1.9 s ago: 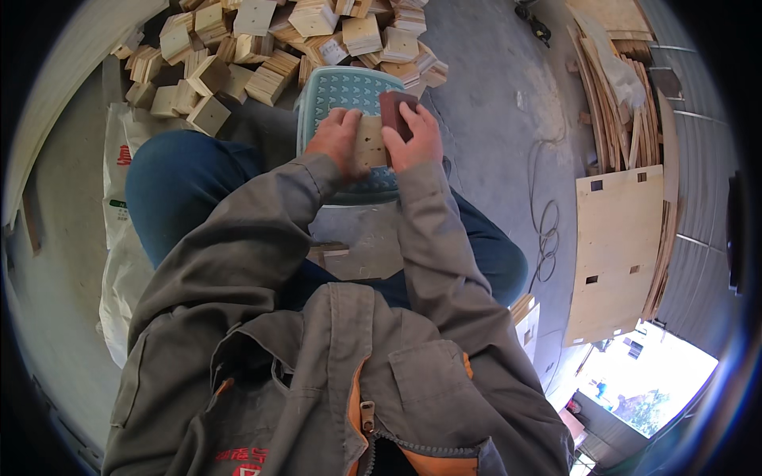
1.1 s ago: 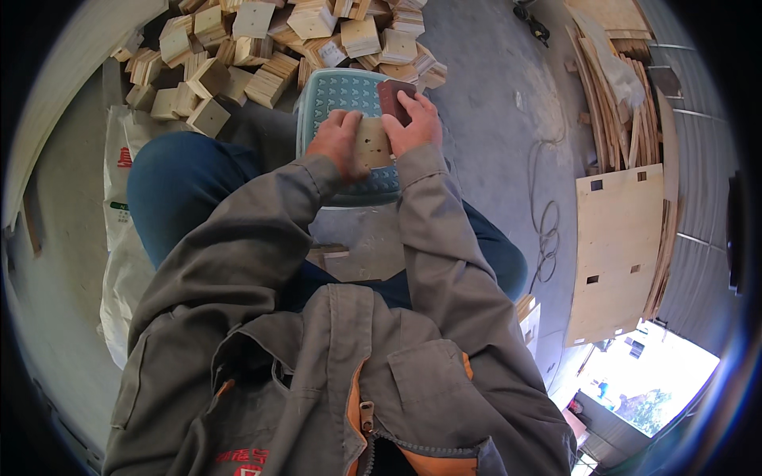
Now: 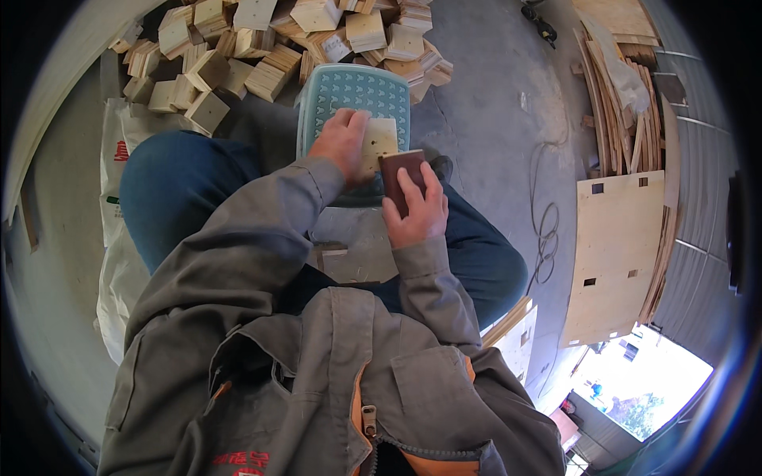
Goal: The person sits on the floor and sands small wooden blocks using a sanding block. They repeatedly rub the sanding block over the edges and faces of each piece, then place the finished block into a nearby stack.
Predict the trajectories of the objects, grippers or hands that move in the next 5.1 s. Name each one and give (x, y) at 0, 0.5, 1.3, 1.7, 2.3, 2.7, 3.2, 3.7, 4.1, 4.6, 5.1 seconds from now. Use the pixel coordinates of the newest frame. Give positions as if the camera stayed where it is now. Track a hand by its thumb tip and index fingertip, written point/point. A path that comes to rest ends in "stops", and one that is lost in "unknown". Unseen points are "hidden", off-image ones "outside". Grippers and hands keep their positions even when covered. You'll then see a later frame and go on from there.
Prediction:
reddish-brown sanding block: (402, 178) (405, 161) (412, 152) (417, 168) (418, 171) (412, 133) (411, 186) (411, 149) (414, 223) (420, 215) (424, 208)
left hand: (367, 170)/(366, 114) (369, 167)/(366, 114) (368, 170)/(367, 114) (369, 172)/(370, 118) (369, 173)/(373, 118) (368, 173)/(371, 117) (373, 173)/(376, 119) (372, 173)/(376, 119) (373, 175)/(378, 118) (368, 173)/(366, 113) (358, 155)/(373, 113)
right hand: (388, 199)/(400, 167) (392, 181)/(404, 150) (398, 176)/(412, 146) (401, 188)/(414, 158) (403, 190)/(416, 161) (402, 142)/(422, 118) (407, 187)/(421, 165) (409, 148)/(418, 131) (412, 221)/(424, 200) (421, 212)/(434, 195) (421, 209)/(438, 193)

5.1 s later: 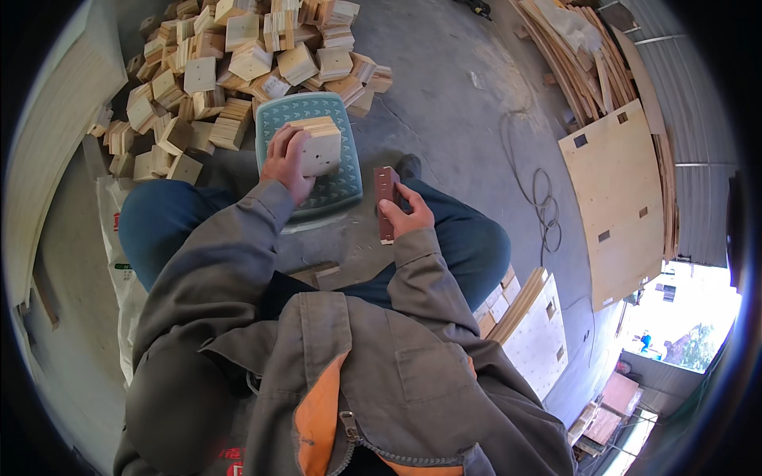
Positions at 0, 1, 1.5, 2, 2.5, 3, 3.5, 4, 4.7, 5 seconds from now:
square plywood block: (317, 146) (321, 147) (319, 144) (321, 157) (322, 158) (323, 166) (322, 163) (323, 164) (327, 161) (330, 161)
reddish-brown sanding block: (387, 203) (380, 202) (378, 203) (378, 202) (377, 202) (376, 202) (375, 199) (376, 197) (367, 190) (355, 157)
left hand: (311, 172)/(308, 131) (301, 152)/(305, 133) (300, 145)/(305, 126) (301, 160)/(306, 147) (305, 158)/(310, 137) (311, 157)/(312, 136) (329, 184)/(299, 132) (331, 198)/(296, 136) (339, 183)/(322, 139) (332, 184)/(315, 140)
right hand: (382, 204)/(397, 186) (374, 204)/(390, 184) (372, 205)/(387, 186) (371, 204)/(386, 185) (369, 205)/(385, 185) (369, 205)/(385, 184) (368, 202)/(383, 181) (367, 205)/(385, 177) (357, 215)/(367, 183) (347, 180)/(356, 150)

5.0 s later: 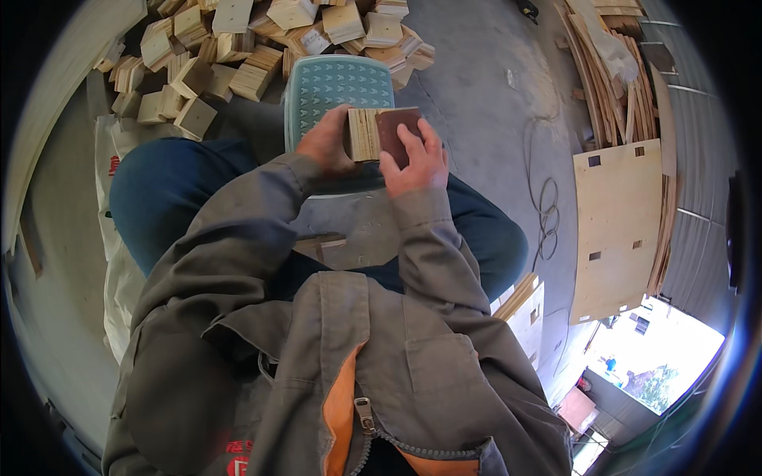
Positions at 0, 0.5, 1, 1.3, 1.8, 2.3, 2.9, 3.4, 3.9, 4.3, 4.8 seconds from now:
square plywood block: (368, 133) (369, 133) (363, 136) (364, 136) (377, 124) (362, 141) (362, 140) (364, 116) (360, 139) (361, 138) (380, 118)
reddish-brown sanding block: (399, 136) (398, 140) (391, 122) (388, 104) (383, 157) (378, 99) (378, 98) (378, 144) (379, 106) (384, 115) (388, 147)
left hand: (366, 158)/(356, 108) (363, 156)/(356, 108) (360, 156)/(356, 111) (360, 159)/(357, 111) (370, 160)/(360, 111) (360, 163)/(359, 109) (373, 158)/(363, 106) (370, 162)/(360, 112) (368, 160)/(357, 111) (365, 159)/(360, 112) (363, 142)/(367, 125)
right hand: (385, 159)/(401, 129) (383, 165)/(398, 133) (376, 144)/(392, 113) (374, 125)/(389, 96) (368, 184)/(382, 149) (361, 118)/(379, 90) (361, 118)/(378, 91) (364, 171)/(377, 137) (364, 126)/(380, 98) (367, 138)/(383, 107) (372, 170)/(385, 138)

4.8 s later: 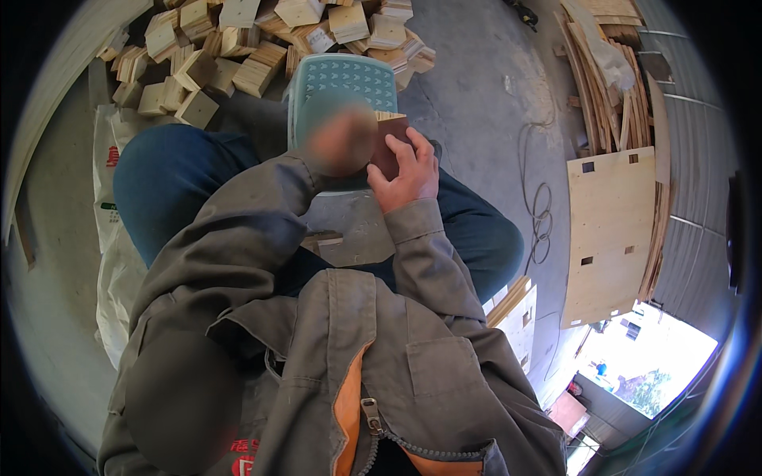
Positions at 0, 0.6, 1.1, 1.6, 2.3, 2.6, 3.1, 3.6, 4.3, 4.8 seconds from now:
square plywood block: (383, 118) (373, 141) (387, 128) (371, 142) (387, 127) (384, 125) (382, 141) (383, 139) (383, 143) (377, 153)
reddish-brown sanding block: (391, 146) (396, 100) (389, 164) (389, 100) (392, 164) (395, 156) (417, 145) (441, 166) (424, 182) (412, 184)
left hand: (366, 141)/(370, 125) (367, 165)/(369, 115) (372, 161)/(368, 113) (370, 168)/(372, 112) (373, 151)/(368, 117) (371, 148)/(368, 122) (365, 168)/(365, 118) (370, 167)/(369, 106) (377, 175)/(368, 117) (364, 156)/(356, 128)
right hand: (374, 168)/(388, 137) (378, 117)/(396, 90) (373, 187)/(385, 152) (372, 116)/(388, 89) (375, 189)/(388, 153) (380, 180)/(395, 145) (406, 150)/(430, 126) (443, 163)/(455, 148) (423, 179)/(435, 163) (409, 181)/(420, 164)

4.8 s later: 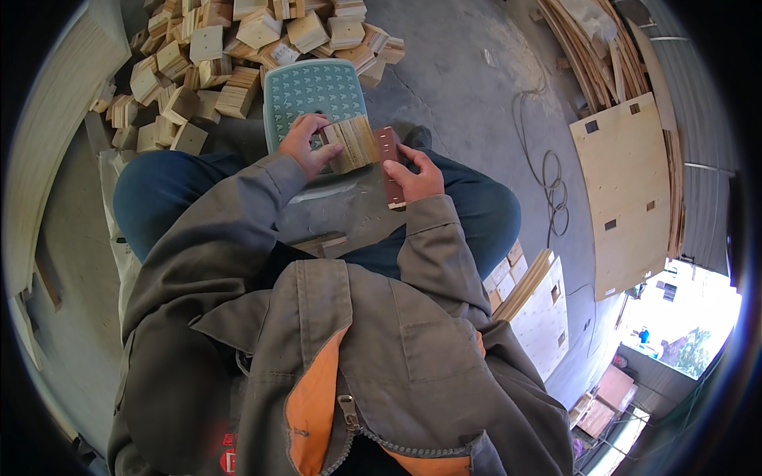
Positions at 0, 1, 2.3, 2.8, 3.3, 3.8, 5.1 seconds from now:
square plywood block: (351, 144) (350, 142) (350, 124) (346, 116) (334, 121) (334, 128) (343, 130)
reddish-brown sanding block: (392, 168) (390, 168) (394, 165) (396, 165) (394, 164) (378, 162) (372, 151)
left hand: (338, 149)/(327, 125) (341, 144)/(330, 125) (352, 158)/(321, 106) (345, 145)/(319, 93) (331, 145)/(323, 90) (331, 149)/(322, 94) (337, 149)/(332, 106)
right hand: (387, 164)/(398, 146) (386, 164)/(392, 145) (389, 162)/(400, 144) (391, 164)/(406, 147) (387, 165)/(404, 147) (368, 170)/(389, 138) (362, 165)/(373, 132)

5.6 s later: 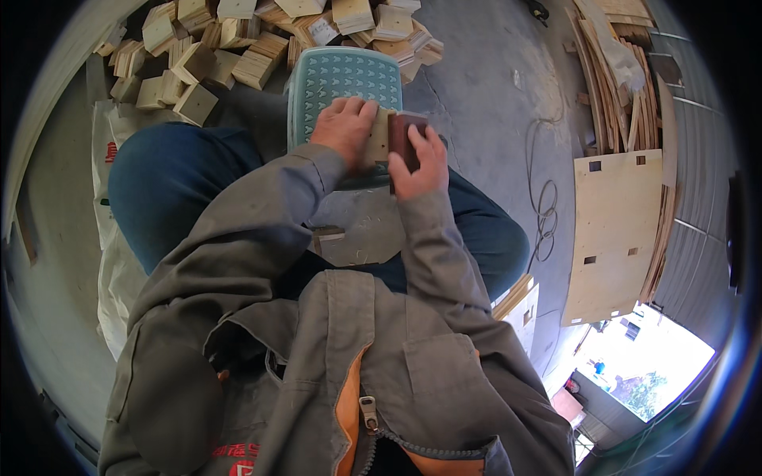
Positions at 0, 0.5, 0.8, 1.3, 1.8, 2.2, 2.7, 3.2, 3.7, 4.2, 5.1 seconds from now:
reddish-brown sanding block: (406, 146) (401, 118) (402, 113) (402, 142) (406, 142) (404, 142) (403, 153) (402, 139) (405, 164) (419, 196) (419, 175)
left hand: (370, 152)/(375, 106) (371, 151)/(374, 106) (372, 150)/(375, 106) (376, 146)/(375, 109) (372, 150)/(376, 107) (374, 150)/(376, 107) (372, 150)/(374, 104) (371, 153)/(373, 102) (369, 155)/(373, 103) (374, 147)/(383, 96) (363, 156)/(346, 93)
right hand: (393, 160)/(412, 128) (386, 137)/(402, 106) (386, 134)/(400, 102) (385, 160)/(401, 127) (388, 157)/(411, 125) (386, 155)/(410, 123) (388, 163)/(411, 130) (392, 143)/(415, 115) (403, 162)/(408, 141) (420, 193)/(426, 174) (414, 176)/(437, 157)

